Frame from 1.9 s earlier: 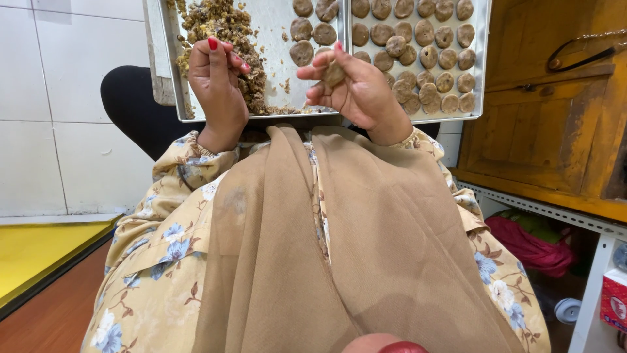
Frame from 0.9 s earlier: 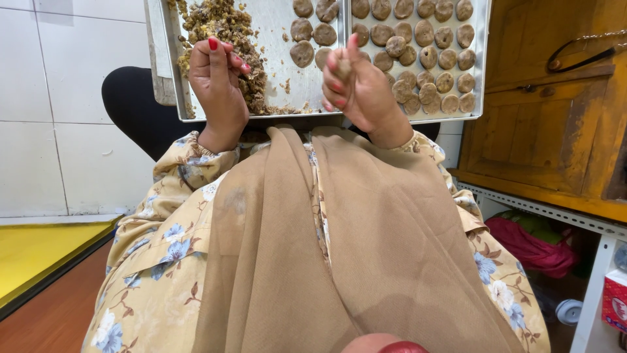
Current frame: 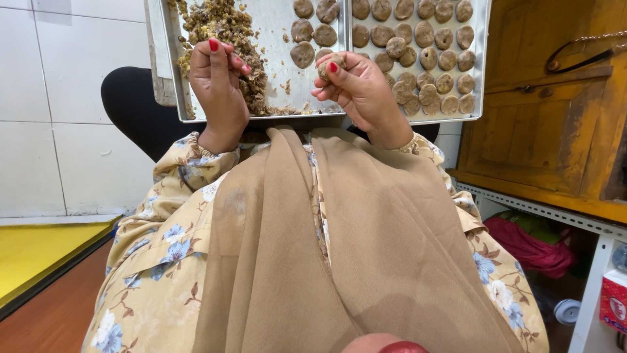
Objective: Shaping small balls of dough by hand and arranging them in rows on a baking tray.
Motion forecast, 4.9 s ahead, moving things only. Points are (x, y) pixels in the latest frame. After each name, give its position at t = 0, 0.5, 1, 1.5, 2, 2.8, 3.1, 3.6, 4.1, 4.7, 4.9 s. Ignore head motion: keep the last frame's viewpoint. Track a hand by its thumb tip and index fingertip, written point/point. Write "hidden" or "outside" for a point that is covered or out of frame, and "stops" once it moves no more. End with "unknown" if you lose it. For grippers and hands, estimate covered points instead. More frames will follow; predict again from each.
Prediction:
small brown dough ball: (330, 68) (317, 72) (326, 75) (329, 75) (327, 74) (325, 81) (324, 81) (320, 83) hidden hidden hidden
left hand: (214, 50)/(227, 52) (214, 48)/(227, 52) (215, 49)/(228, 52) (216, 48)/(229, 51) (215, 48)/(226, 50) (216, 47)/(227, 50) (217, 48)/(229, 51) (219, 48)/(232, 51) (262, 23)/(295, 2) (278, 39)/outside (249, 46)/outside
right hand: (330, 68)/(319, 66) (329, 73)/(324, 60) (330, 73)/(322, 49) (333, 68)/(321, 55) (336, 66)/(320, 54) (326, 81)/(315, 66) (327, 81)/(315, 67) (323, 82)/(312, 68) (286, 105)/(276, 68) (290, 73)/outside (312, 25)/outside

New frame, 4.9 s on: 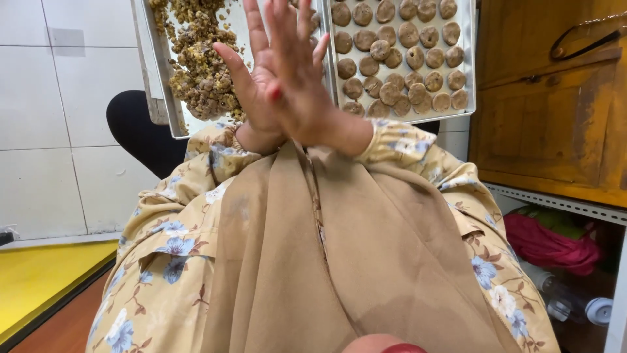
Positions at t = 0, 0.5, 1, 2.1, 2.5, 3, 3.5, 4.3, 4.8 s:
left hand: (230, 54)/outside (249, 66)/(289, 12) (201, 63)/outside (224, 69)/(257, 2) (211, 68)/(250, 4) (203, 52)/outside (256, 24)/outside (222, 44)/outside (225, 42)/outside
right hand: (291, 27)/outside (283, 57)/outside (289, 44)/outside (295, 35)/outside (297, 57)/outside (279, 106)/(277, 41) (300, 119)/(295, 68) (303, 115)/(294, 67) (302, 127)/(288, 78)

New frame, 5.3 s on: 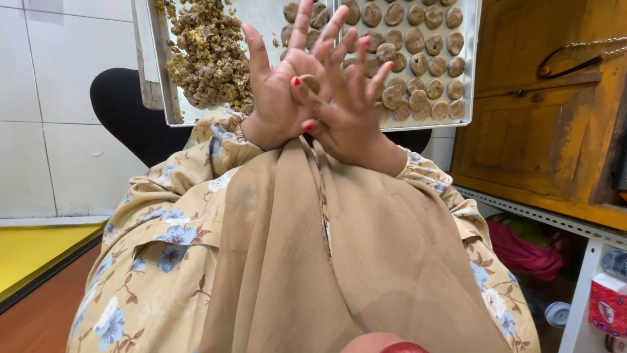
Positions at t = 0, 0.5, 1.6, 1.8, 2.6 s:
small brown dough ball: (307, 87) (312, 97) (343, 90) (404, 71) (465, 99)
left hand: (245, 33)/outside (266, 31)/(329, 10) (334, 89)/(339, 80) (332, 96)/(332, 79) (325, 86)/(326, 76)
right hand: (306, 122)/(292, 80) (308, 101)/(303, 75) (342, 101)/(345, 80) (408, 78)/(413, 63) (469, 99)/(471, 94)

